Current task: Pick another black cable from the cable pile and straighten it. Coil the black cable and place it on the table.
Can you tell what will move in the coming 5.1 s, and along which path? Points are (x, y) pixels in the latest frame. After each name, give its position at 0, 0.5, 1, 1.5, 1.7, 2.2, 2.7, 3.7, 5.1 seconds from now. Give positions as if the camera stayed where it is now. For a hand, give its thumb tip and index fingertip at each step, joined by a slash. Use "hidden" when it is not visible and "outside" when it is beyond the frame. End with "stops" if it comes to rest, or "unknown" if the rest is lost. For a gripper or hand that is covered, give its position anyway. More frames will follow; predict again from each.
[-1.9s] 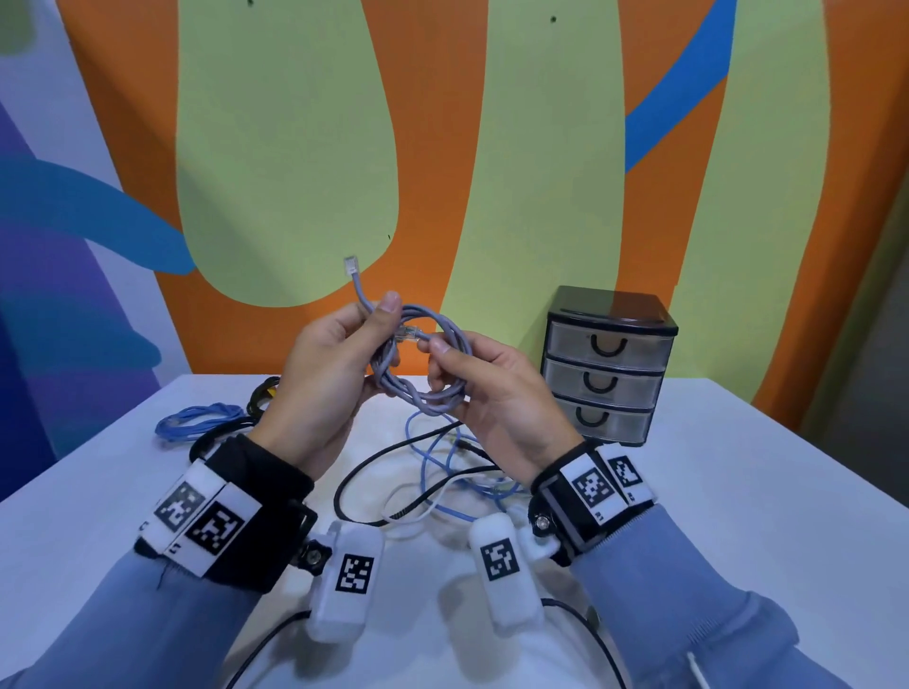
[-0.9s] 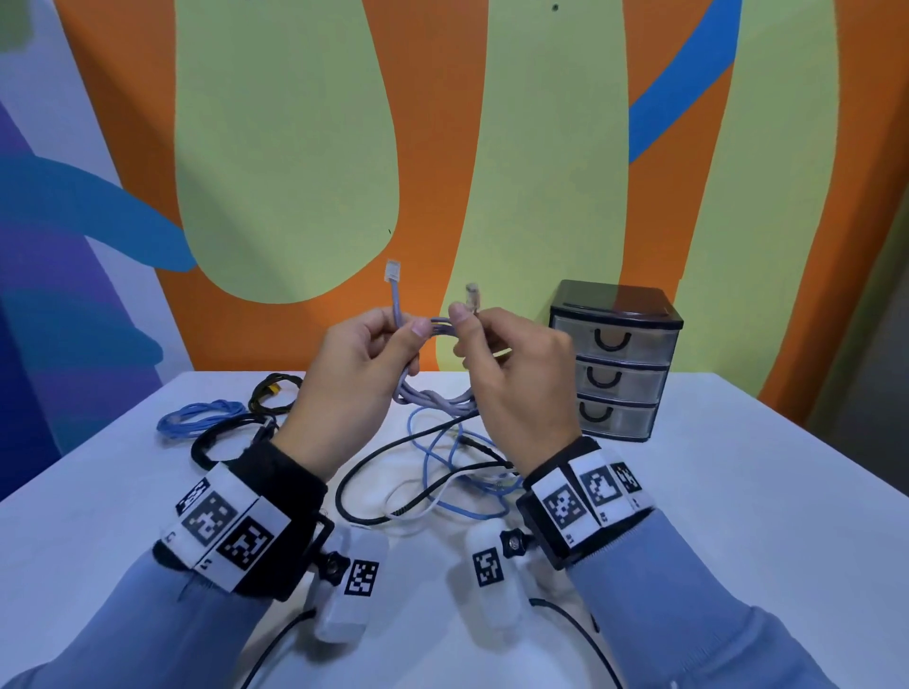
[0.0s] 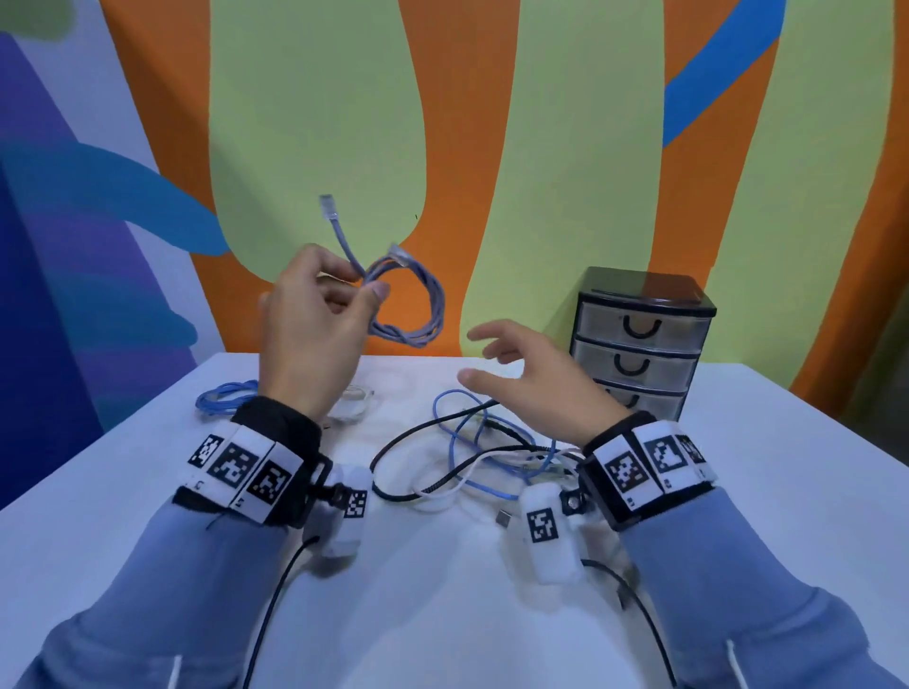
gray network cable: (402, 298) (388, 357) (381, 372) stops
black braided USB cable: (433, 455) (428, 464) (450, 414) (468, 324) (436, 301) (430, 311) (411, 328) (476, 375) (486, 296)
thin blue network cable: (486, 443) (486, 443) (509, 431) (488, 413) stops
white USB cable: (469, 480) (469, 480) (495, 456) (502, 448) (500, 448) (488, 448) stops
left hand: (382, 280)/(356, 282) (366, 334)/(349, 343) (444, 306)/(432, 317) (433, 260)/(431, 281) (339, 218)/(346, 245) (343, 253)/(354, 273) (349, 262)/(360, 282) (386, 314)/(377, 331) (456, 283)/(462, 312)
right hand: (461, 371)/(467, 331) (493, 427)/(499, 436) (490, 361)/(501, 388) (489, 349)/(494, 353) (517, 332)/(516, 342) (471, 345)/(517, 356) (441, 351)/(452, 357) (608, 278)/(609, 312) (501, 285)/(485, 325)

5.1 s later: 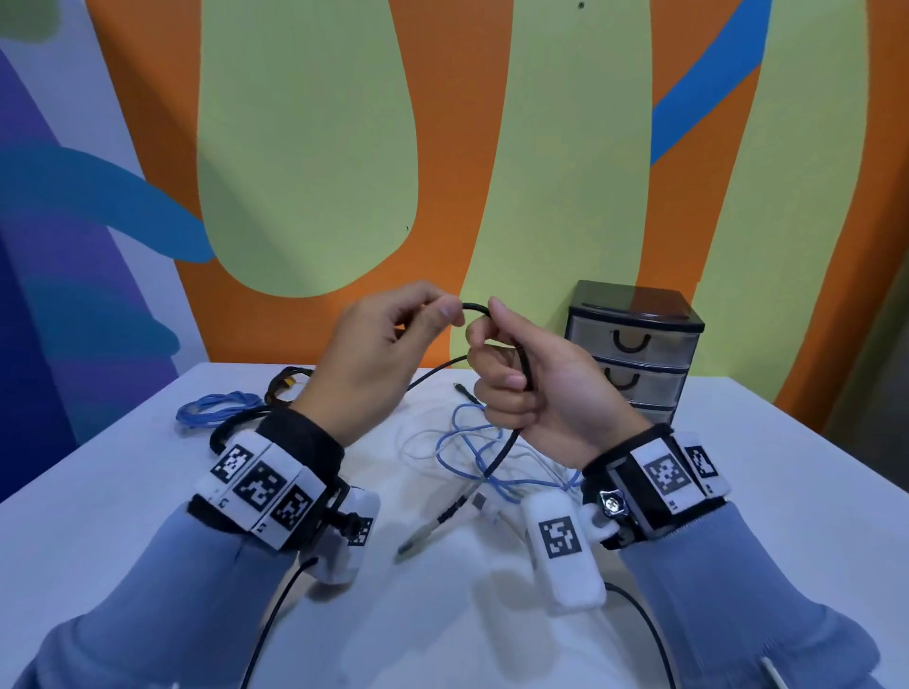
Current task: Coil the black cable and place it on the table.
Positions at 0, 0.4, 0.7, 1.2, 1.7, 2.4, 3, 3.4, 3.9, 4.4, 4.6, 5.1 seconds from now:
black braided USB cable: (480, 313) (527, 347) (553, 383) (496, 335) (560, 350) (494, 348) (497, 343) (489, 341) (496, 344) (513, 339) (523, 337) (494, 338)
left hand: (448, 297)/(454, 326) (502, 379)/(491, 408) (562, 424)/(530, 433) (426, 274)/(411, 290) (527, 391)/(529, 395) (449, 289)/(466, 277) (476, 366)/(487, 332) (486, 353)/(476, 334) (471, 320)/(483, 310) (440, 331)/(460, 313) (441, 330)/(463, 337) (460, 327)/(481, 338)
right hand: (494, 300)/(477, 340) (572, 272)/(520, 262) (571, 270)/(541, 258) (518, 296)/(515, 345) (590, 275)/(554, 271) (511, 294)/(529, 339) (523, 288)/(527, 328) (510, 292)/(487, 315) (542, 296)/(513, 314) (549, 289)/(520, 298) (549, 288)/(523, 301) (533, 283)/(506, 316)

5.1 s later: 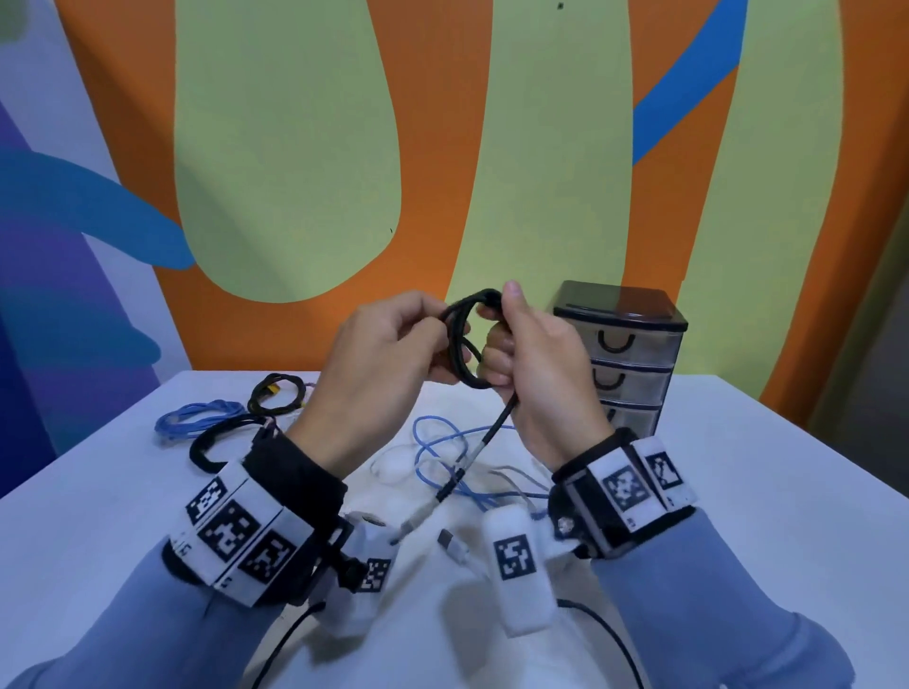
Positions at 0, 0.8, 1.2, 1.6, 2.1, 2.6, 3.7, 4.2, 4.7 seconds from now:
black braided USB cable: (476, 341) (471, 340) (473, 347) (479, 347) (514, 327) (509, 341) (435, 311) (431, 337) (451, 330)
left hand: (440, 331)/(463, 341) (464, 352)/(472, 310) (474, 326)/(479, 327) (377, 284)/(397, 273) (387, 304)/(403, 303) (522, 404)/(530, 389) (428, 304)/(418, 297) (408, 332)/(417, 350) (389, 303)/(414, 308)
right hand: (515, 285)/(487, 318) (498, 282)/(507, 351) (496, 307)/(480, 354) (511, 315)/(515, 356) (556, 299)/(516, 287) (518, 304)/(497, 296) (480, 303)/(453, 325) (471, 303)/(452, 324) (498, 298)/(482, 319)

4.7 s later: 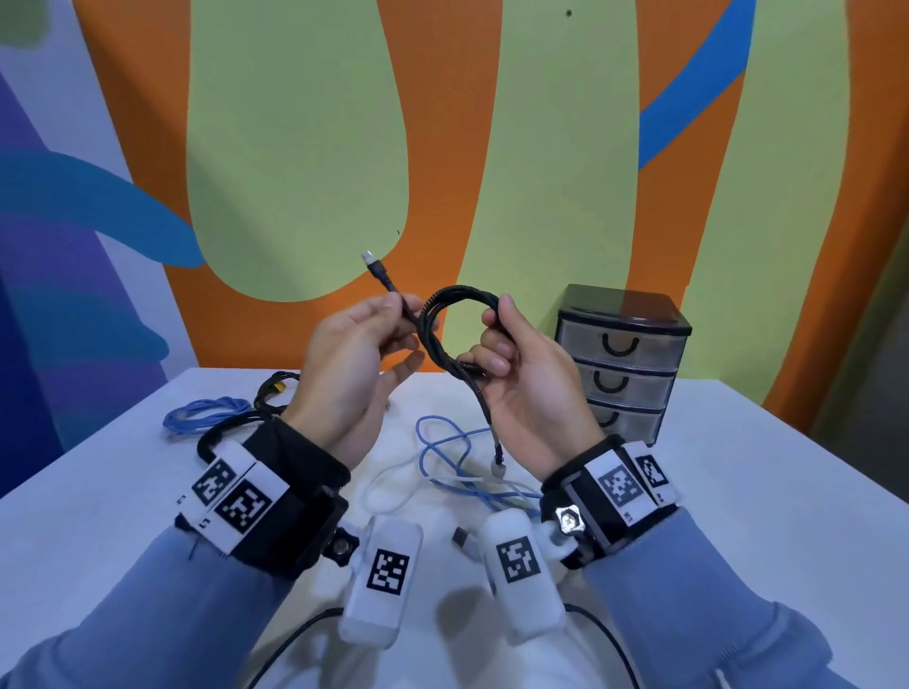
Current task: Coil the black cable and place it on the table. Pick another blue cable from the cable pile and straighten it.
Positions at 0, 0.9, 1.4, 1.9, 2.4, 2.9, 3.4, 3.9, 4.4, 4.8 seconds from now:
black braided USB cable: (457, 331) (401, 316) (416, 337) (438, 373) (448, 377) (430, 375) (377, 389) (370, 448) (384, 449) (384, 449)
thin blue network cable: (466, 462) (466, 462) (466, 462) (466, 462) (466, 462) (466, 462) (460, 464) (525, 429) (568, 377) (600, 349)
white USB cable: (443, 486) (443, 486) (443, 486) (443, 486) (443, 486) (443, 486) (443, 486) (486, 471) (536, 449) (545, 468)
left hand: (397, 303)/(422, 309) (358, 256)/(375, 305) (383, 274)/(398, 323) (425, 305)/(424, 358) (445, 322)/(444, 357) (429, 345)/(420, 341) (374, 368)/(357, 369) (343, 429)/(331, 422) (509, 333)/(488, 347) (524, 323)/(520, 345)
right hand: (504, 300)/(488, 320) (459, 342)/(443, 374) (449, 372)/(430, 354) (439, 364)/(439, 318) (486, 311)/(481, 339) (453, 330)/(467, 351) (454, 506)/(485, 493) (502, 420)/(515, 429) (514, 368)/(522, 373) (489, 391)/(508, 383)

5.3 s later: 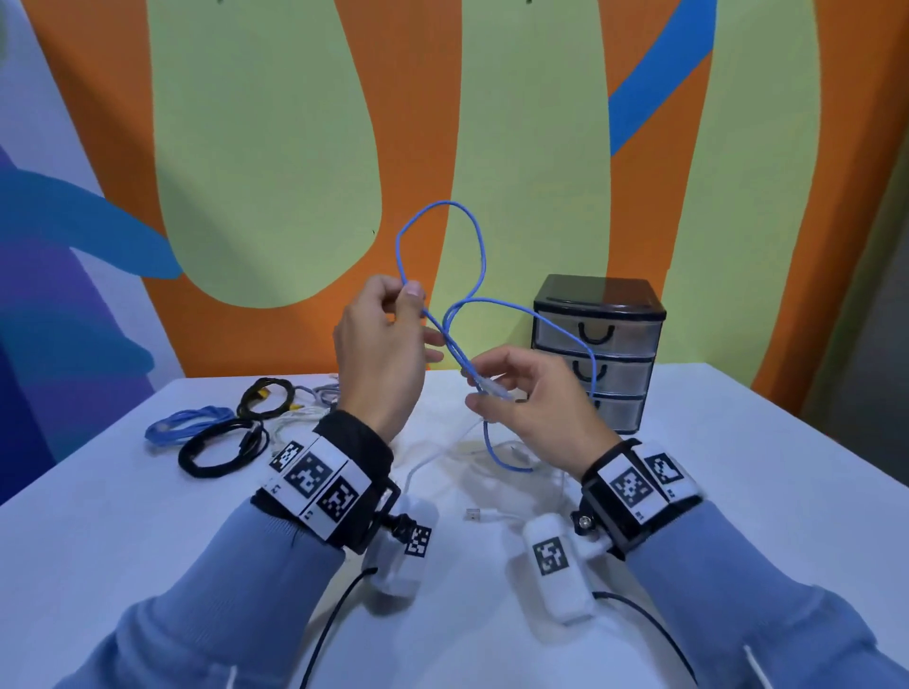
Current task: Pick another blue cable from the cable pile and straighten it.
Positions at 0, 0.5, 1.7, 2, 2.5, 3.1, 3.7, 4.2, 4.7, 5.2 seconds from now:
thin blue network cable: (476, 320) (452, 341) (449, 411) (454, 414) (442, 333) (466, 303) (483, 283) (465, 280) (428, 281) (427, 279)
white USB cable: (490, 462) (473, 470) (527, 462) (527, 464) (548, 463) (560, 417) (527, 442) (515, 434) (496, 464) (496, 464)
left hand: (409, 286)/(420, 302) (446, 307)/(444, 324) (424, 341)/(410, 363) (458, 313)/(412, 232) (358, 224)/(378, 266) (389, 306)/(350, 336) (396, 322)/(354, 241) (409, 254)/(421, 280) (368, 234)/(386, 250) (348, 243)/(348, 263)
right hand: (468, 400)/(470, 378) (484, 356)/(479, 364) (540, 328)/(519, 310) (526, 327)/(514, 288) (530, 348)/(509, 337) (613, 297)/(602, 294) (578, 298)/(556, 302) (509, 349)/(513, 361) (513, 375)/(565, 334) (514, 314)/(500, 351)

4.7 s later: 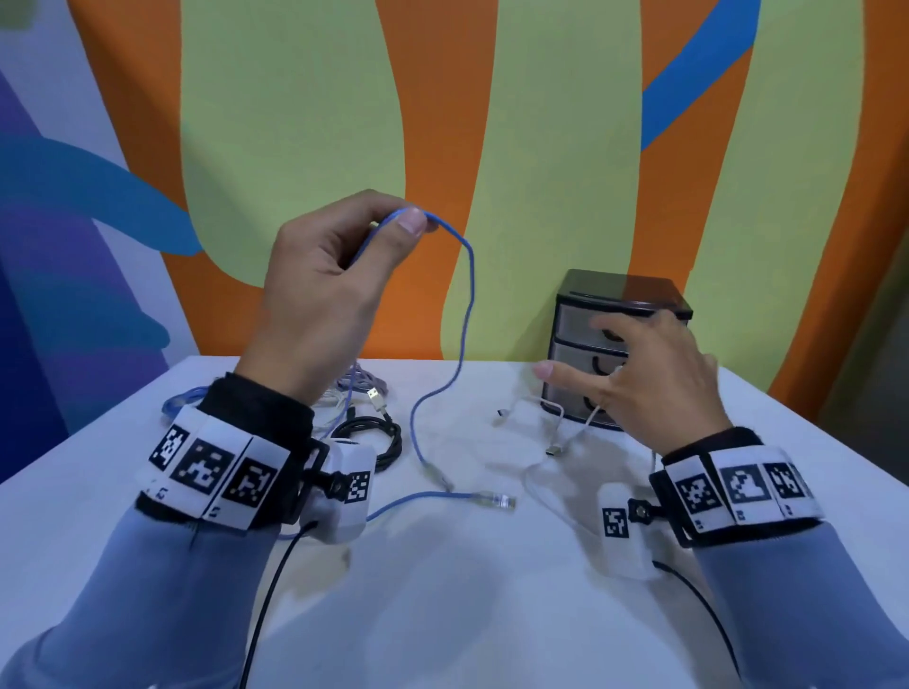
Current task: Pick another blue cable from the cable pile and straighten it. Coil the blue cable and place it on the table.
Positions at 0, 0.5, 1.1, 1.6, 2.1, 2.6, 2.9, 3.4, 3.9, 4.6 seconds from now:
thin blue network cable: (466, 263) (463, 261) (572, 398) (504, 350) (546, 360) (550, 387) (516, 382) (534, 377) (521, 373) (544, 353)
left hand: (405, 213)/(420, 232) (381, 223)/(379, 244) (563, 456)/(539, 466) (462, 277)/(439, 296) (513, 383)/(487, 417) (538, 368)/(510, 389) (503, 318)/(477, 325) (502, 344)/(524, 323) (511, 377)/(547, 359) (482, 315)/(513, 294)
right hand: (539, 366)/(589, 329) (545, 304)/(529, 340) (578, 294)/(547, 283) (523, 324)/(497, 362) (571, 299)/(522, 286) (532, 335)/(502, 328) (525, 328)/(529, 371) (563, 306)/(578, 345) (544, 310)/(523, 364) (594, 291)/(589, 344)

